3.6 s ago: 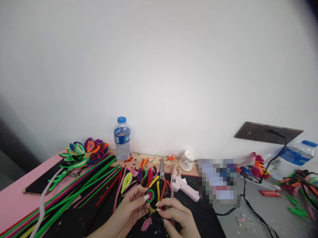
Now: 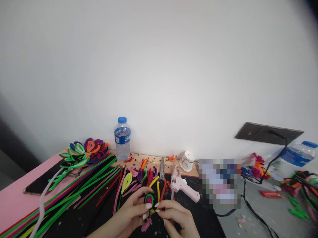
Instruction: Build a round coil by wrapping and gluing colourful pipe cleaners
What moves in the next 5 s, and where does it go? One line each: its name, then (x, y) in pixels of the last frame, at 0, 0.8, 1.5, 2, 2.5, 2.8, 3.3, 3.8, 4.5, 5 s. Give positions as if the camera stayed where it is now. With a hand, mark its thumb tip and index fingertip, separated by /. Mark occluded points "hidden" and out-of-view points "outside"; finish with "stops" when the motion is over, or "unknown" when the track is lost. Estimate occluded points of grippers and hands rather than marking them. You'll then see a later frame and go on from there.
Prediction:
green and pink pipe cleaner coil: (150, 200) (149, 201) (149, 201) (149, 201) (149, 201) (149, 201) (149, 201) (149, 200) (152, 205) (153, 211)
black pipe cleaner: (155, 209) (154, 209) (154, 209) (154, 209) (154, 210) (154, 210) (154, 209) (156, 207) (161, 204) (159, 207)
left hand: (152, 205)/(152, 193) (153, 205)/(152, 189) (152, 205)/(150, 192) (152, 205)/(149, 194) (152, 205)/(149, 194) (152, 205)/(149, 194) (153, 205)/(149, 195) (152, 204)/(148, 194) (153, 206)/(150, 195) (155, 213)/(152, 202)
right hand: (165, 217)/(157, 219) (166, 218)/(157, 219) (166, 219)/(157, 220) (166, 219)/(157, 220) (166, 217)/(157, 219) (166, 218)/(157, 219) (165, 219)/(156, 219) (167, 217)/(158, 216) (171, 209)/(164, 208) (169, 216)/(162, 212)

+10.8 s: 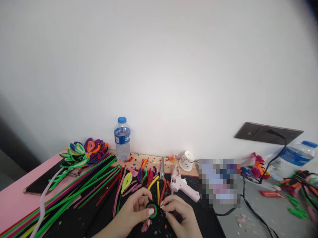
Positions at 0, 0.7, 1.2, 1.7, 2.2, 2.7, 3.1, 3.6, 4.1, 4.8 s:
green and pink pipe cleaner coil: (152, 211) (152, 211) (152, 211) (152, 211) (152, 213) (153, 219) (152, 211) (148, 200) (145, 194) (147, 197)
black pipe cleaner: (160, 207) (160, 207) (160, 207) (160, 207) (162, 208) (162, 211) (164, 204) (155, 198) hidden hidden
pale pink hot glue gun: (182, 185) (182, 185) (182, 185) (182, 185) (182, 185) (182, 185) (182, 185) (181, 184) (188, 184) (177, 196)
left hand: (154, 209)/(150, 203) (154, 210)/(153, 200) (155, 210)/(153, 203) (155, 210)/(153, 205) (155, 210)/(153, 207) (157, 218)/(155, 214) (155, 210)/(153, 206) (151, 197)/(148, 193) (149, 193)/(146, 189) (149, 195)/(147, 191)
right hand: (168, 212)/(163, 215) (167, 213)/(162, 216) (165, 212)/(162, 216) (165, 212)/(161, 215) (167, 210)/(164, 212) (165, 210)/(167, 211) (171, 203)/(170, 195) (186, 192)/(183, 180) (180, 187)/(178, 184) (172, 204)/(167, 194)

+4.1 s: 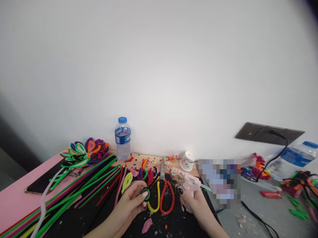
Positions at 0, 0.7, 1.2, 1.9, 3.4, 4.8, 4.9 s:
pale pink hot glue gun: (189, 184) (178, 196) (178, 196) (178, 196) (177, 198) stops
right hand: (180, 187)/(178, 184) (172, 204)/(168, 194) (172, 203)/(167, 195) (172, 203)/(165, 195) (170, 206)/(167, 197) stops

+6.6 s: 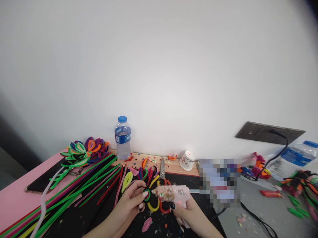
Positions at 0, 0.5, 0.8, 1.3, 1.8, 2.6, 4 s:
green and pink pipe cleaner coil: (147, 194) (146, 192) (147, 194) (146, 192) (146, 193) (148, 199) (153, 209)
black pipe cleaner: hidden hidden hidden hidden hidden (155, 197) (164, 203)
pale pink hot glue gun: (177, 196) (176, 198) (177, 196) (176, 198) (177, 195) (180, 183) (183, 184)
left hand: (149, 191)/(145, 187) (147, 189)/(144, 186) (148, 192)/(145, 187) (148, 190)/(144, 186) (148, 190)/(144, 187) (151, 196)/(148, 193) (156, 207)/(152, 204)
right hand: (171, 203)/(164, 194) (171, 205)/(166, 196) (171, 203)/(164, 194) (171, 205)/(166, 196) (171, 201)/(166, 193) (186, 190)/(184, 176) (172, 202)/(169, 209)

